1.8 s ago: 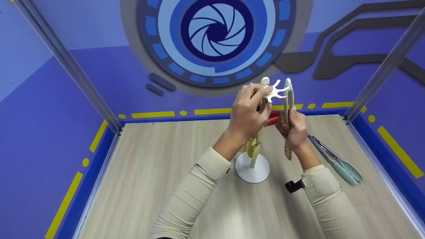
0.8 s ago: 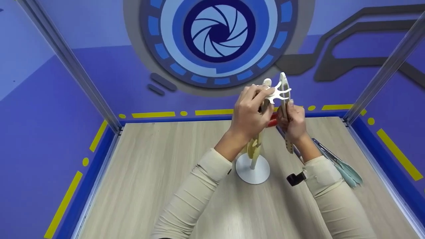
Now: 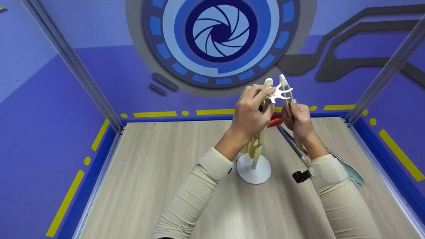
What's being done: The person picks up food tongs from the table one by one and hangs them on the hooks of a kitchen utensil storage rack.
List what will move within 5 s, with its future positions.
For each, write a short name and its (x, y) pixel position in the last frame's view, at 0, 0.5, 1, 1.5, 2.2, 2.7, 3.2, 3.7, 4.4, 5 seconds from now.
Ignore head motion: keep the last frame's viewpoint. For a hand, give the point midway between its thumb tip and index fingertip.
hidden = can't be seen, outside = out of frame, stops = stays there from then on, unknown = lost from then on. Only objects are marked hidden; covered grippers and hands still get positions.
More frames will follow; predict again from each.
beige food tongs: (290, 112) (292, 112) (294, 112) (296, 110) (292, 113) (281, 114) (274, 114) (271, 114) (272, 112) (276, 114)
right hand: (291, 114) (292, 113) (294, 113) (296, 113) (293, 115) (283, 117) (273, 114) (270, 107) (271, 108) (277, 115)

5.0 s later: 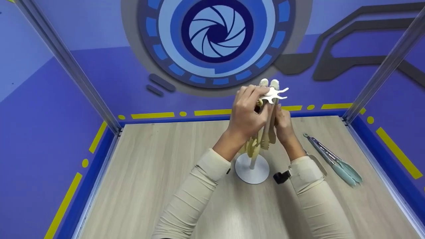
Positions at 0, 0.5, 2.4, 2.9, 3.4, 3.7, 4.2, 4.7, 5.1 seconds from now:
red food tongs: (274, 121) (274, 121) (274, 121) (274, 121) (279, 115) (276, 116) (289, 111) (288, 115) (286, 119)

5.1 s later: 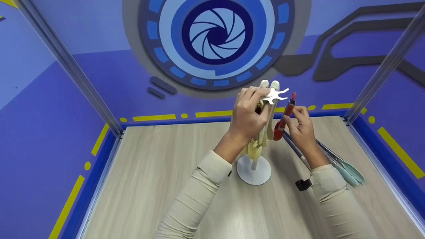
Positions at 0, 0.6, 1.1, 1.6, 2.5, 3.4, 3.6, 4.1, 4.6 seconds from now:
red food tongs: (286, 118) (298, 119) (301, 121) (295, 116) (292, 116) (294, 118) (295, 118) (291, 117) (286, 116)
right hand: (286, 115) (297, 110) (301, 115) (293, 114) (292, 113) (289, 114) (290, 116) (285, 117) (282, 119)

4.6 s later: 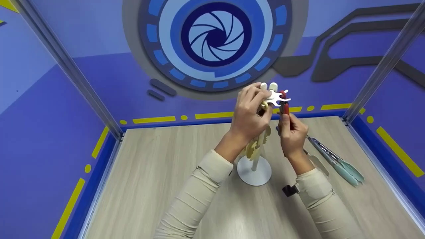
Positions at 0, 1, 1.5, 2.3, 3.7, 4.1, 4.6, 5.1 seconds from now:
red food tongs: (285, 116) (279, 116) (277, 117) (276, 118) (277, 119) (274, 120) stops
right hand: (282, 120) (275, 119) (276, 119) (276, 117) (276, 124) (283, 125) (299, 130) (297, 139)

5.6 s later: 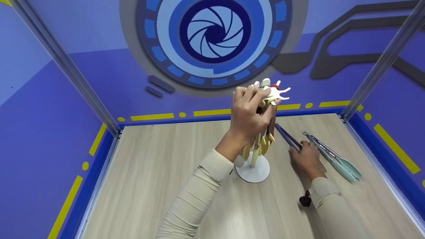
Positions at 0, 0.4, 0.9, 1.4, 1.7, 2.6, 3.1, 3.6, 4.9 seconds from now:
blue tongs with gray tips: (299, 148) (298, 148) (296, 147) (295, 146) (295, 146) (295, 142) (294, 132) (284, 115) hidden
right hand: (298, 146) (299, 148) (299, 148) (300, 149) (300, 148) (302, 147) (302, 136) (296, 123) (291, 116)

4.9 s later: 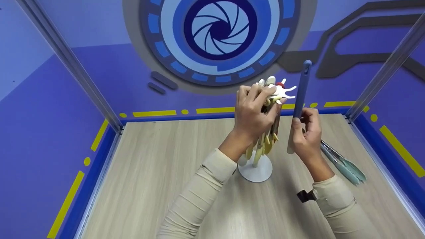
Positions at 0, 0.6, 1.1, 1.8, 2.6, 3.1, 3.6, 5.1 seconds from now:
blue tongs with gray tips: (298, 108) (292, 106) (289, 107) (287, 112) (285, 114) (283, 114) (283, 114) (281, 111)
right hand: (297, 116) (291, 114) (288, 115) (287, 117) (282, 124) (279, 124) (279, 126) (279, 130)

